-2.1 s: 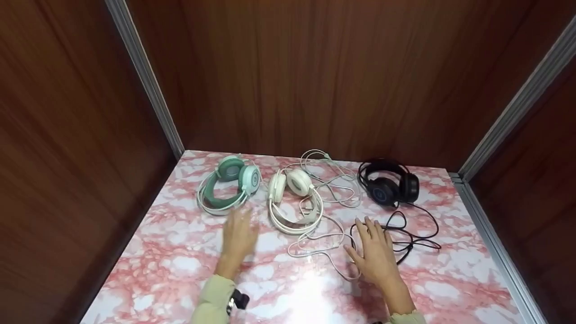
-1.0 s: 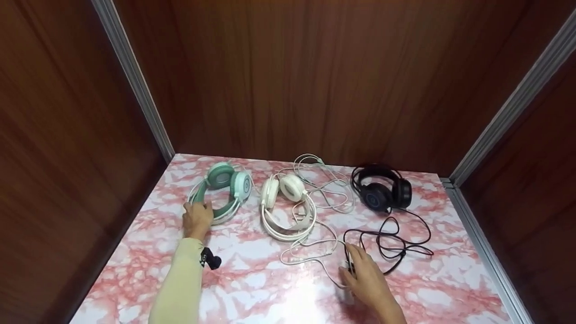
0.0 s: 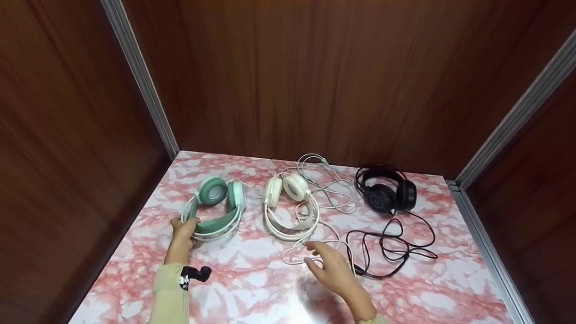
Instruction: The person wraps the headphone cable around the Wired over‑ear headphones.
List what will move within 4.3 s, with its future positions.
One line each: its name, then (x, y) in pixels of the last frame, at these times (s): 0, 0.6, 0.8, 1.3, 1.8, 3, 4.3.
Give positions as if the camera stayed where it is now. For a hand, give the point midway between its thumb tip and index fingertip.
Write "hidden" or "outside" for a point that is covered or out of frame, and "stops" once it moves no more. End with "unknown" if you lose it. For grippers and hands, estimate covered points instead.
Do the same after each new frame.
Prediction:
mint green wired headphones: (213, 208) (205, 224) (194, 224) (170, 146) (240, 103) (300, 236) (298, 241)
left hand: (200, 216) (189, 235) (177, 237) (150, 172) (218, 108) (259, 221) (275, 222)
right hand: (310, 249) (284, 258) (294, 261) (309, 265) (316, 263) (346, 261) (314, 252)

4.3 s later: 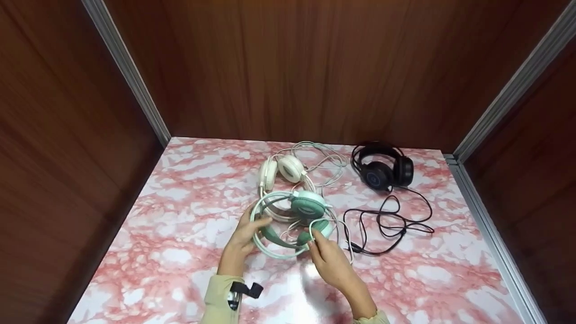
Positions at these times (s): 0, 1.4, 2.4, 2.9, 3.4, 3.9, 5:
mint green wired headphones: (293, 223) (278, 198) (278, 214) (282, 232) (290, 250) (290, 225) (233, 176)
left hand: (271, 205) (248, 208) (246, 209) (254, 210) (262, 220) (269, 208) (205, 191)
right hand: (310, 233) (301, 258) (338, 254) (338, 238) (337, 208) (321, 190) (349, 266)

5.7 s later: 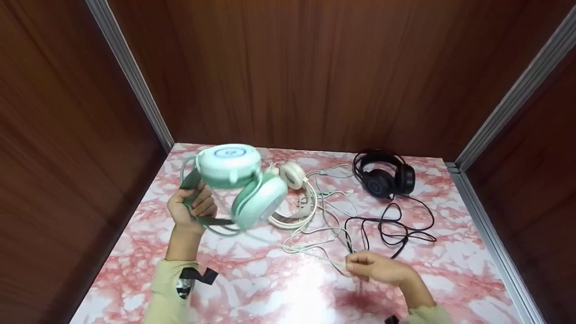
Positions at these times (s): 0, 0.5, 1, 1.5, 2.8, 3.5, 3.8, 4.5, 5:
mint green wired headphones: (234, 187) (261, 229) (280, 231) (275, 200) (250, 196) (274, 250) (283, 248) (302, 231) (296, 212)
left hand: (200, 192) (223, 197) (264, 209) (249, 195) (216, 194) (239, 213) (264, 226) (283, 220) (269, 204)
right hand: (357, 267) (348, 207) (332, 189) (335, 213) (357, 262) (351, 208) (345, 196) (330, 195) (340, 209)

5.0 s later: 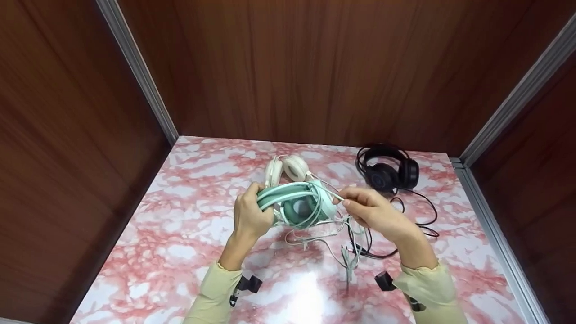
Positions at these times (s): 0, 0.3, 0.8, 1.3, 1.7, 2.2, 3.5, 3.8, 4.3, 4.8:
mint green wired headphones: (299, 203) (284, 188) (250, 166) (243, 163) (248, 172) (253, 228) (277, 212) (276, 197) (283, 206) (285, 212)
left hand: (272, 196) (259, 190) (222, 185) (211, 180) (213, 182) (212, 209) (254, 204) (251, 201) (250, 212) (254, 217)
right hand: (343, 201) (345, 221) (347, 249) (350, 236) (351, 241) (358, 224) (333, 190) (319, 201) (317, 228) (324, 234)

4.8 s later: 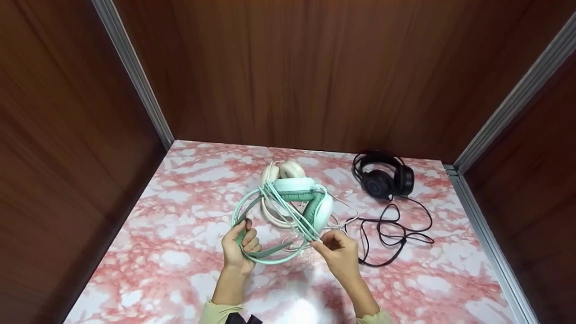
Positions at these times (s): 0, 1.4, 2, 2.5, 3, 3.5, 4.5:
mint green wired headphones: (282, 218) (214, 206) (213, 208) stops
left hand: (251, 223) (196, 219) (200, 223) (202, 227) (194, 238) (235, 247) (291, 226)
right hand: (321, 241) (338, 251) (343, 253) (346, 251) (342, 252) (338, 262) (323, 270)

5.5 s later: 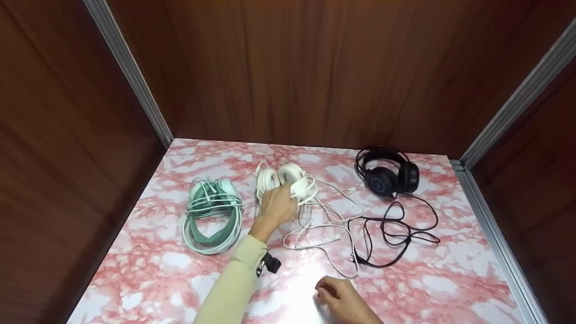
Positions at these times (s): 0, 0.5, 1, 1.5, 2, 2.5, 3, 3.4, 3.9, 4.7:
white wired headphones: (285, 187) (281, 186) (284, 191) (281, 202) (282, 215) (291, 213) (298, 194) (277, 187) (258, 182) (239, 178)
left hand: (298, 189) (294, 186) (278, 181) (253, 192) (247, 210) (260, 214) (268, 210) (250, 208) (232, 200) (218, 184)
right hand: (321, 287) (323, 289) (328, 286) (347, 262) (369, 215) (345, 212) unknown

